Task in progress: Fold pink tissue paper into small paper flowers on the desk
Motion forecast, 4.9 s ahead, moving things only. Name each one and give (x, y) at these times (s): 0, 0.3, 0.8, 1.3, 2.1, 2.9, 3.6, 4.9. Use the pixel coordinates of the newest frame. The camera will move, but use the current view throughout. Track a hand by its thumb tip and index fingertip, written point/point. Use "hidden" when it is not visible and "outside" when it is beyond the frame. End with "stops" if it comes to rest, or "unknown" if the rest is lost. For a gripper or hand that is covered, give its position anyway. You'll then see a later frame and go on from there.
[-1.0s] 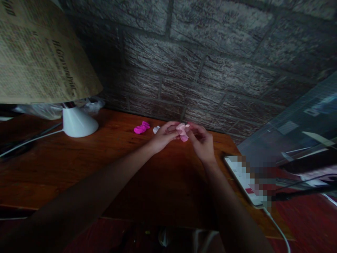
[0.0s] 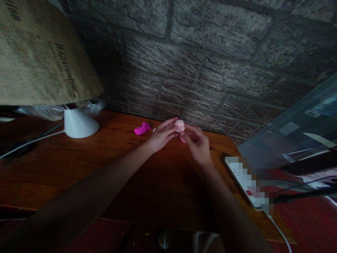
light pink tissue paper flower: (180, 126) (181, 128) (181, 127) (182, 128) (185, 132) (184, 127) (186, 129) (183, 128)
left hand: (178, 128)/(178, 119) (178, 127)/(179, 121) (184, 135)/(184, 124) (183, 134)/(184, 125) (183, 136)/(184, 129) (182, 133)/(181, 129) (180, 131)/(182, 130) (177, 130)/(182, 124)
right hand: (181, 133)/(182, 126) (178, 136)/(182, 123) (180, 135)/(183, 128) (185, 135)/(183, 128) (185, 139)/(184, 129) (186, 132)/(185, 126) (183, 133)/(181, 128) (180, 134)/(178, 129)

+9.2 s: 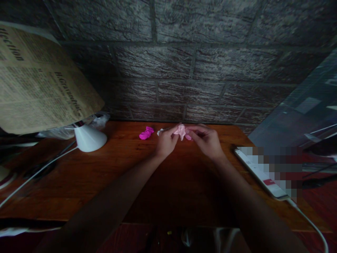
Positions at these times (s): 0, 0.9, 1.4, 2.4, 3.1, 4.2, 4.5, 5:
left hand: (176, 134)/(183, 125) (176, 133)/(181, 123) (177, 134)/(183, 128) (179, 137)/(186, 133) (180, 138)/(186, 135) (182, 136)/(184, 126) (187, 136)/(184, 125) (185, 134)/(182, 126)
right hand: (186, 132)/(183, 130) (185, 132)/(184, 131) (187, 133)/(184, 130) (187, 131)/(187, 131) (188, 131)/(187, 131) (183, 134)/(185, 128) (189, 130)/(190, 125) (188, 130)/(186, 130)

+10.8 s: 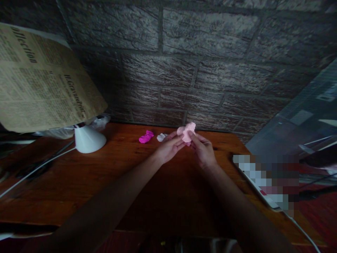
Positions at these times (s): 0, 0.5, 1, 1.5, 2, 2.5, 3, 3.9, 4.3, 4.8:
left hand: (185, 136)/(184, 131) (183, 133)/(183, 131) (179, 130)/(178, 128) (177, 129)/(177, 128) (187, 139)/(183, 128) (178, 135)/(181, 129) (179, 136)/(183, 130) (181, 138)/(185, 132) (182, 140)/(187, 134) (182, 139)/(188, 134)
right hand: (189, 132)/(187, 137) (187, 133)/(184, 140) (190, 132)/(188, 139) (186, 135)/(187, 133) (187, 134)/(188, 132) (184, 135)/(184, 138) (186, 133)/(187, 142) (187, 139)/(192, 131) (186, 144)/(186, 128) (186, 144)/(185, 130)

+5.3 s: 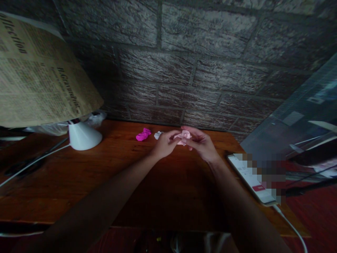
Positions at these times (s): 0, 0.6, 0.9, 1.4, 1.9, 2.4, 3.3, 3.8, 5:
left hand: (180, 138)/(185, 135) (180, 137)/(183, 131) (180, 139)/(183, 132) (181, 137)/(184, 129) (177, 134)/(179, 131) (177, 134)/(181, 133) (176, 133)/(179, 131) (178, 134)/(181, 131) (178, 135)/(180, 134)
right hand: (182, 141)/(182, 129) (183, 141)/(182, 134) (184, 139)/(183, 135) (185, 137)/(184, 134) (187, 134)/(187, 131) (180, 135)/(186, 136) (185, 134)/(186, 135) (186, 135)/(188, 137) (183, 136)/(185, 136)

